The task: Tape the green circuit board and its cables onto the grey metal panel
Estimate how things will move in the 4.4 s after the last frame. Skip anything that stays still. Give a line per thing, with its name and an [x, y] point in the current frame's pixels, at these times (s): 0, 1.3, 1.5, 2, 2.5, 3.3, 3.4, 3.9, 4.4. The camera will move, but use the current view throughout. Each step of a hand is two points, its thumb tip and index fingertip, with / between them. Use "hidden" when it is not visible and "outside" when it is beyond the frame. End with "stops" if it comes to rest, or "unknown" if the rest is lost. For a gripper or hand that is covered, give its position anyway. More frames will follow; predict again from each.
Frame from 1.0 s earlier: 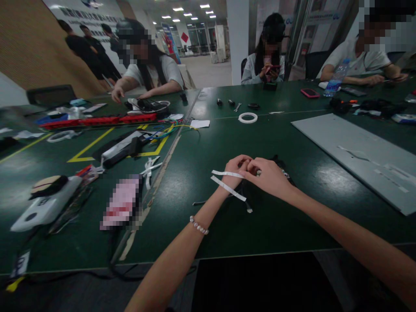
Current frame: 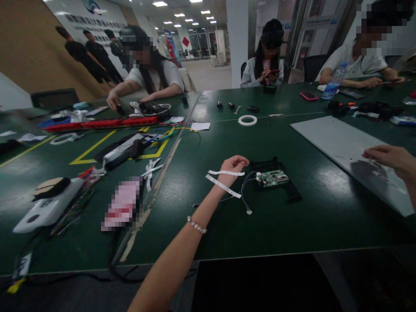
green circuit board with black bracket and cables: [272, 178] [272, 178] [272, 178] [272, 179] [262, 176] [256, 172] [255, 171] [252, 168] [250, 167]
grey metal panel: [359, 156] [359, 156] [359, 156] [359, 156] [359, 156] [361, 157] [360, 157] [340, 162] [306, 164]
white tape strip: [223, 186] [215, 182] [215, 182] [215, 181] [217, 182] [214, 180] [213, 180] [208, 178] [207, 177]
white tape strip: [226, 172] [219, 168] [219, 169] [219, 168] [222, 170] [219, 167] [218, 167] [213, 165] [212, 164]
white tape strip: [371, 159] [232, 159] [231, 160] [228, 158] [235, 158] [232, 153] [231, 153] [227, 150] [227, 149]
left hand: [245, 163]/[249, 163] [236, 149]/[244, 157] [237, 150]/[243, 158] [241, 156]/[242, 159] [248, 161]/[247, 169] [246, 159]/[245, 166] [246, 158]/[245, 165] [241, 156]/[239, 162] [240, 155]/[236, 160]

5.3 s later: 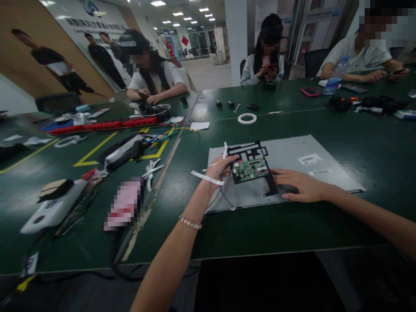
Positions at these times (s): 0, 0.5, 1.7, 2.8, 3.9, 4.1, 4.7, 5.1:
green circuit board with black bracket and cables: [250, 169] [255, 174] [267, 163] [266, 169] [273, 166] stops
grey metal panel: [281, 172] [281, 172] [271, 172] stops
white tape strip: [207, 178] [215, 181] [223, 188] [224, 190] [232, 195] [234, 195] [246, 182] [251, 179]
white tape strip: [213, 165] [219, 169] [225, 173] [231, 178] [234, 181] [236, 181] [252, 169] [257, 168]
white tape strip: [225, 151] [232, 155] [233, 158] [244, 163] [245, 157] [247, 159] [273, 151] [275, 156]
left hand: [239, 157]/[237, 161] [244, 160]/[244, 167] [236, 164]/[239, 159] [251, 174]/[251, 167] [249, 158]/[257, 139] [252, 159]/[252, 139] [268, 152]/[269, 147] [271, 155]/[273, 151]
right hand: [284, 198]/[269, 184] [267, 162]/[265, 151] [298, 163]/[297, 151] [278, 179]/[269, 165] [250, 172]/[243, 167] [257, 166]/[254, 165] [281, 151]/[278, 147] [279, 154]/[278, 148]

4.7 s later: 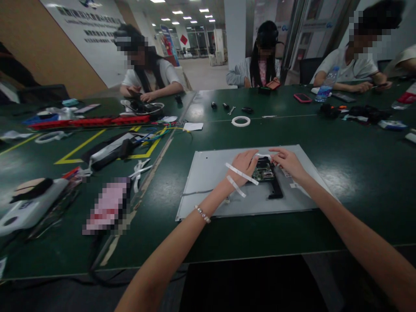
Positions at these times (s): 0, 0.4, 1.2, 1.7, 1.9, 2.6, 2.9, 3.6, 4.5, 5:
white tape strip: [236, 186] [241, 183] [244, 185] [245, 186] [245, 185] [244, 184] [244, 184] [245, 181] [204, 184] [222, 197]
white tape strip: [242, 173] [247, 172] [250, 173] [251, 174] [251, 173] [251, 172] [251, 171] [251, 168] [254, 160] [272, 181]
white tape strip: [264, 156] [266, 160] [268, 159] [267, 162] stops
left hand: [258, 157]/[259, 152] [262, 160]/[264, 156] [263, 163]/[264, 157] [266, 167]/[263, 159] [265, 167]/[263, 158] [264, 165]/[263, 158] [264, 166]/[262, 158] [261, 155]/[257, 143] [228, 162]/[232, 161] [252, 173]/[258, 171]
right hand: [271, 157]/[269, 152] [270, 160]/[269, 153] [270, 157]/[271, 151] [273, 163]/[271, 159] [275, 166]/[273, 159] [278, 168]/[277, 157] [283, 170]/[278, 160] [266, 172]/[263, 167] [267, 173]/[264, 166] [286, 174]/[284, 165]

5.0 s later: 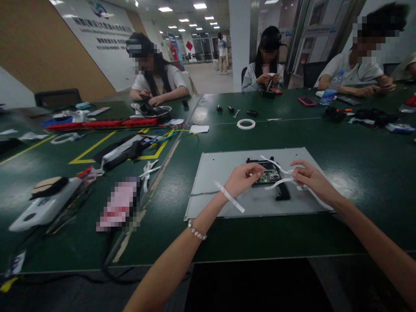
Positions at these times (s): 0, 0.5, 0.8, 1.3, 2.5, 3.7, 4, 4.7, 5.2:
white tape strip: [229, 197] [245, 210] [245, 209] [238, 203] [235, 203] [233, 197] [230, 195] [242, 160] [247, 165]
left hand: [259, 173]/[265, 172] [274, 188]/[283, 188] [274, 189]/[283, 188] [265, 188]/[275, 191] [262, 182]/[269, 182] [252, 170]/[258, 169] [245, 167]/[251, 166] [237, 168]/[239, 163] [233, 180]/[238, 173]
right hand: [293, 175]/[290, 167] [287, 181]/[285, 174] [287, 182]/[288, 175] [296, 179]/[294, 171] [263, 209]/[269, 191] [257, 207]/[250, 196] [252, 210]/[234, 203] [261, 175]/[254, 173] [258, 175]/[251, 172]

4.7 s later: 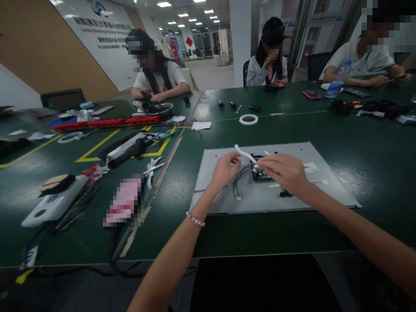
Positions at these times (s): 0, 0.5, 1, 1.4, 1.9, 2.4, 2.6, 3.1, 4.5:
white tape strip: [246, 154] [250, 160] [240, 165] [244, 168] [244, 171] [245, 173] stops
left hand: [240, 163]/[242, 159] [236, 175]/[241, 168] [234, 164]/[239, 160] [242, 168]/[245, 168] [240, 168]/[244, 164] [239, 167]/[241, 162] [236, 165]/[238, 158] [232, 159]/[236, 154] [231, 160]/[235, 156]
right hand: [265, 170]/[258, 168] [261, 169]/[255, 167] [253, 178]/[247, 176] [251, 181]/[246, 179] [247, 190]/[246, 186] [257, 190]/[255, 192] [274, 169]/[269, 170] [299, 152]/[296, 150] [279, 214]/[265, 193]

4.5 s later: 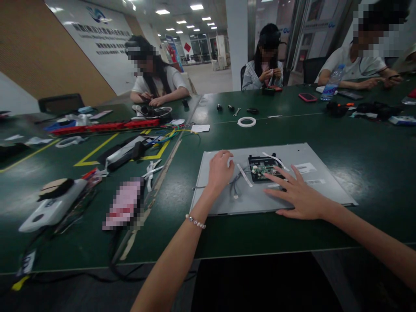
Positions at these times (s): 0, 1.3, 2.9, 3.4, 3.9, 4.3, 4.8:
green circuit board with black bracket and cables: [266, 171] [359, 153] hidden hidden [387, 128] [362, 122] [277, 173]
grey metal panel: [266, 179] [359, 161] [378, 161] stops
white tape strip: [244, 175] [338, 143] [355, 138] stops
white tape strip: [276, 159] hidden hidden hidden hidden [381, 98] [277, 148]
left hand: [230, 161]/[234, 158] [230, 161]/[233, 159] [229, 161]/[233, 159] [230, 161]/[234, 160] [230, 162]/[234, 160] [232, 161]/[235, 158] [238, 153]/[241, 151]
right hand: [278, 213]/[264, 193] [336, 166]/[349, 158] unknown

